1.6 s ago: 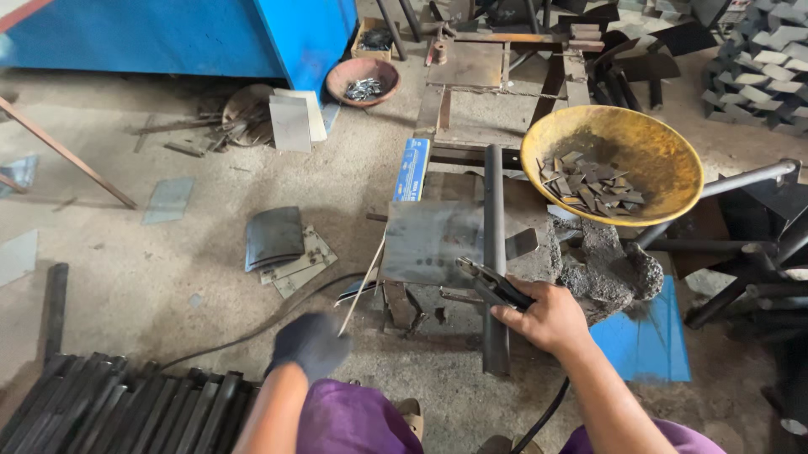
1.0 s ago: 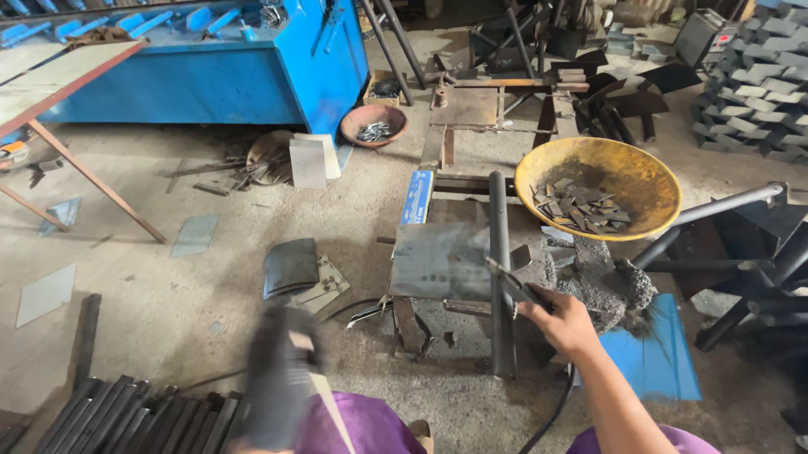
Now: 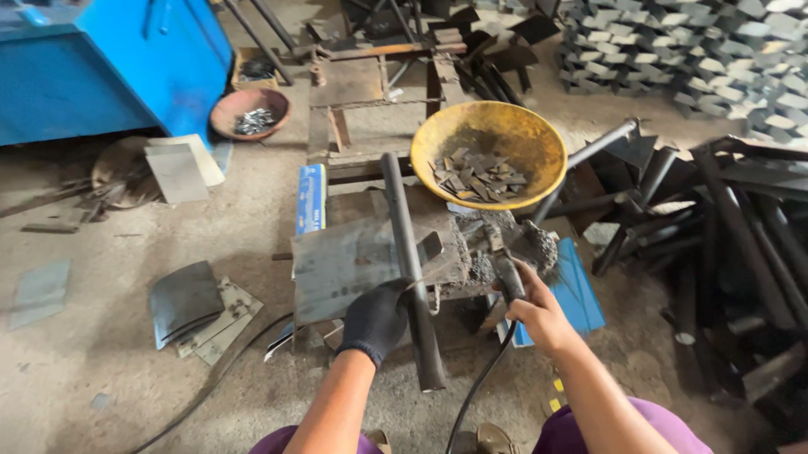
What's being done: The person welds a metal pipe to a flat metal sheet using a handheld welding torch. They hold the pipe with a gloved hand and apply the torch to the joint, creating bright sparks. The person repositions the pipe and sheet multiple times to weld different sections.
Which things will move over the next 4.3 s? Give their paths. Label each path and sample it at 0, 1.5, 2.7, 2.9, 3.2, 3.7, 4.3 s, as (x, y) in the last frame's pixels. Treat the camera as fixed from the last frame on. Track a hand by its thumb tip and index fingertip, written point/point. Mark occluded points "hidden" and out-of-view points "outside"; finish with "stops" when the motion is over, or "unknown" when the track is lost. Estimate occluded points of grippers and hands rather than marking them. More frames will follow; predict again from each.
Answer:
steel pipe with red mark: (410, 265) (412, 262) (273, 221) (247, 276) (245, 281) (269, 277) (277, 270)
black welding electrode holder with cable: (509, 274) (532, 265) (601, 279) (566, 265) (533, 266) (525, 275) (518, 282)
thin welding rod: (444, 269) (465, 253) (541, 185) (486, 210) (470, 226) (449, 241) (444, 232)
left hand: (405, 295)/(413, 285) (419, 296)/(403, 264) (372, 258)/(366, 251) (343, 263)/(342, 255) (315, 257)/(311, 249) (284, 262)/(289, 262) (292, 263)/(299, 254)
right hand: (511, 309)/(503, 261) (517, 291)/(535, 261) (599, 273)/(592, 272) (553, 274)/(564, 259) (520, 272)/(522, 268) (523, 277)/(518, 277) (517, 277)/(511, 286)

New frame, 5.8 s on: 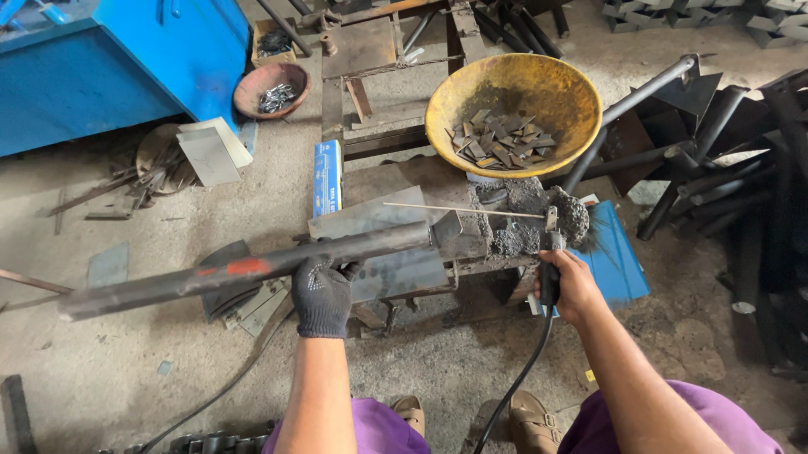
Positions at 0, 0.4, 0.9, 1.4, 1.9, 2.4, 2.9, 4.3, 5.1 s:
steel pipe with red mark: (252, 269) (272, 262) (316, 249) (326, 250) (261, 204) (277, 204) stops
black welding electrode holder with cable: (550, 255) (569, 247) (542, 242) (509, 251) (678, 208) (640, 230) (633, 232) (621, 247) (585, 271)
thin welding rod: (465, 211) (494, 161) (519, 124) (394, 162) (580, 158) (528, 193) (524, 194) (512, 203) (496, 224)
left hand: (320, 254)/(327, 238) (319, 258)/(316, 240) (363, 241)/(356, 230) (376, 241)/(365, 233) (361, 208)/(327, 198) (384, 209)/(349, 203) (390, 208)/(349, 201) stops
right hand: (546, 253)/(541, 256) (572, 240)/(559, 247) (580, 236)/(538, 241) (545, 241)/(507, 255) (639, 243)/(685, 188) (604, 278)/(656, 196) (595, 281)/(644, 199) (588, 297)/(631, 211) (573, 320)/(595, 237)

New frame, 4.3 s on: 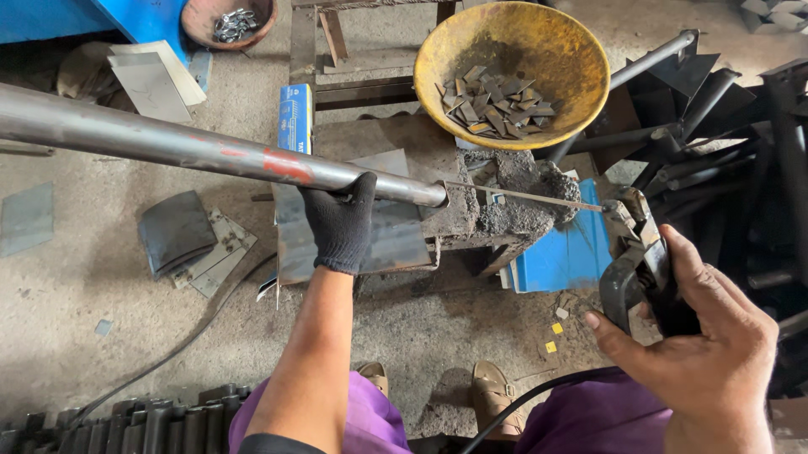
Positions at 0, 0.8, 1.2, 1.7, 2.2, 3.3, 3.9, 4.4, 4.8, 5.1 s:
black welding electrode holder with cable: (646, 265) (602, 288) (652, 267) (596, 285) (603, 284) (606, 278) (606, 270) (608, 271) (607, 267) (619, 275)
thin welding rod: (524, 195) (503, 219) (538, 192) (500, 215) (503, 214) (502, 208) (510, 207) (510, 208) (513, 209) (523, 206)
right hand: (597, 314)/(666, 225) (579, 339)/(622, 252) (595, 317)/(676, 237) (567, 332)/(620, 252) (565, 325)/(621, 246) (571, 323)/(629, 243) (573, 318)/(629, 239) (572, 321)/(632, 238) (572, 318)/(632, 237) (579, 321)/(640, 238)

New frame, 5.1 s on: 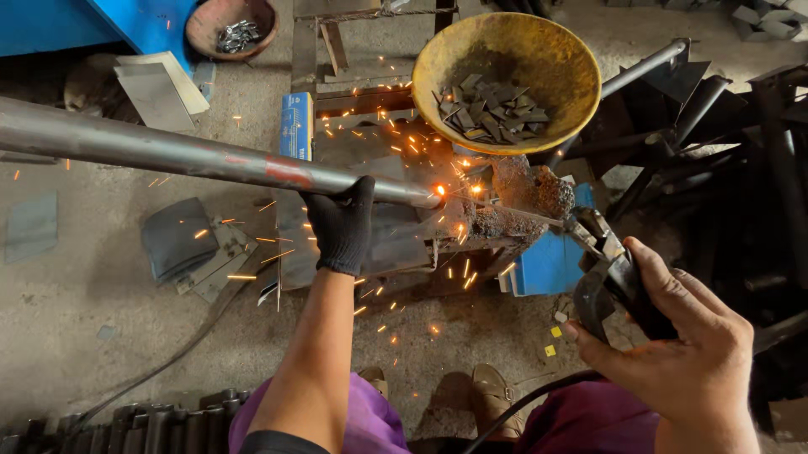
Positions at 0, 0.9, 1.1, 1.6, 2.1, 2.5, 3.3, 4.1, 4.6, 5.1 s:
steel pipe with red mark: (234, 164) (234, 162) (236, 162) (217, 157) (219, 147) (228, 147) (224, 144) stops
black welding electrode holder with cable: (615, 275) (614, 268) (606, 267) (678, 251) (527, 388) (451, 402) (446, 379) (444, 393) (445, 378) (466, 401)
thin welding rod: (520, 209) (506, 202) (509, 208) (574, 128) (464, 279) (406, 299) (408, 293) (400, 294) (407, 290) (412, 296)
left hand: (369, 181)/(308, 165) (370, 181)/(307, 169) (371, 179)/(317, 163) (367, 178)/(312, 160) (348, 172)/(302, 158) stops
right hand: (577, 322)/(634, 238) (572, 318)/(634, 235) (571, 319)/(630, 234) (599, 290)/(686, 222) (487, 411)/(538, 351) (428, 424)/(452, 363) (426, 401)/(445, 342) (421, 417)/(441, 355) (426, 401)/(447, 343) (442, 424)/(468, 362)

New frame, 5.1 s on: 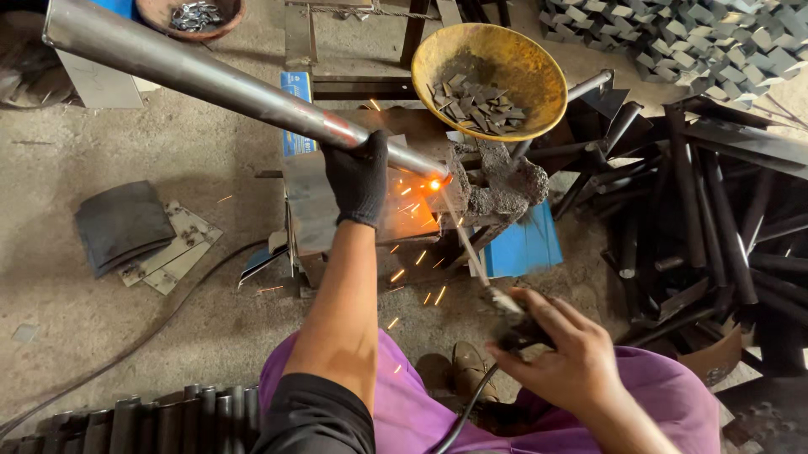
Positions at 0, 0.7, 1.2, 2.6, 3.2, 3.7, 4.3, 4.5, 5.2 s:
steel pipe with red mark: (256, 100) (239, 76) (490, 89) (257, 181) (270, 172) (268, 171) (263, 171) (264, 172) (295, 189)
curved metal sheet with tab: (383, 202) (322, 186) (402, 100) (408, 110) (416, 112) (411, 111) (408, 107) (410, 107) (449, 120)
black welding electrode holder with cable: (520, 322) (616, 291) (594, 268) (570, 262) (579, 263) (566, 268) (565, 268) (566, 268) (720, 373)
thin welding rod: (463, 237) (543, 204) (515, 211) (512, 210) (517, 208) (505, 214) (506, 216) (504, 216) (729, 289)
left hand: (380, 133)/(330, 119) (379, 123)/(351, 122) (467, 166)/(458, 151) (396, 183)/(376, 171) (405, 180)/(386, 170) (405, 179)/(386, 167) (404, 179)/(381, 165) (404, 181)/(381, 166) (379, 175)/(350, 159)
right hand: (497, 347)/(520, 287) (584, 306)/(632, 261) (569, 290)/(599, 240) (545, 288)/(578, 234) (550, 287)/(582, 236) (539, 293)/(570, 240) (539, 295)/(569, 242) (539, 293)/(571, 240) (749, 296)/(744, 292)

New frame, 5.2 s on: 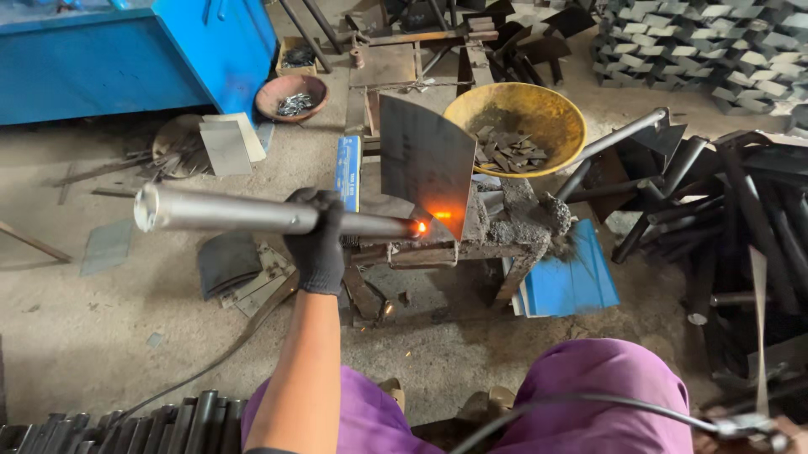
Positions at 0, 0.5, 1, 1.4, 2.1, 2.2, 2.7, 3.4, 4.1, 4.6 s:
steel pipe with red mark: (278, 218) (280, 223) (431, 241) (462, 348) (455, 349) (452, 345) (454, 345) (453, 348) (456, 340) (455, 338)
curved metal sheet with tab: (427, 164) (438, 190) (476, 318) (429, 337) (442, 303) (443, 307) (444, 326) (442, 332) (449, 327) (442, 317)
thin welding rod: (760, 328) (720, 371) hidden hidden hidden hidden hidden hidden hidden hidden
left hand: (342, 208)/(321, 197) (347, 213)/(338, 219) (447, 271)/(438, 259) (455, 339)/(464, 342) (453, 332)/(458, 334) (452, 327)/(452, 324) (478, 384)/(462, 388) (475, 385)/(453, 377) (481, 389)/(463, 387) (482, 386)/(470, 386)
right hand: (781, 336)/(782, 333) (686, 407)/(693, 423) (732, 295)/(715, 290) (545, 285)/(550, 276) (550, 281)/(555, 275) (550, 279)/(554, 273) (531, 287)/(535, 278) (597, 316)/(593, 311) (577, 314)/(574, 312) (569, 318)/(568, 316)

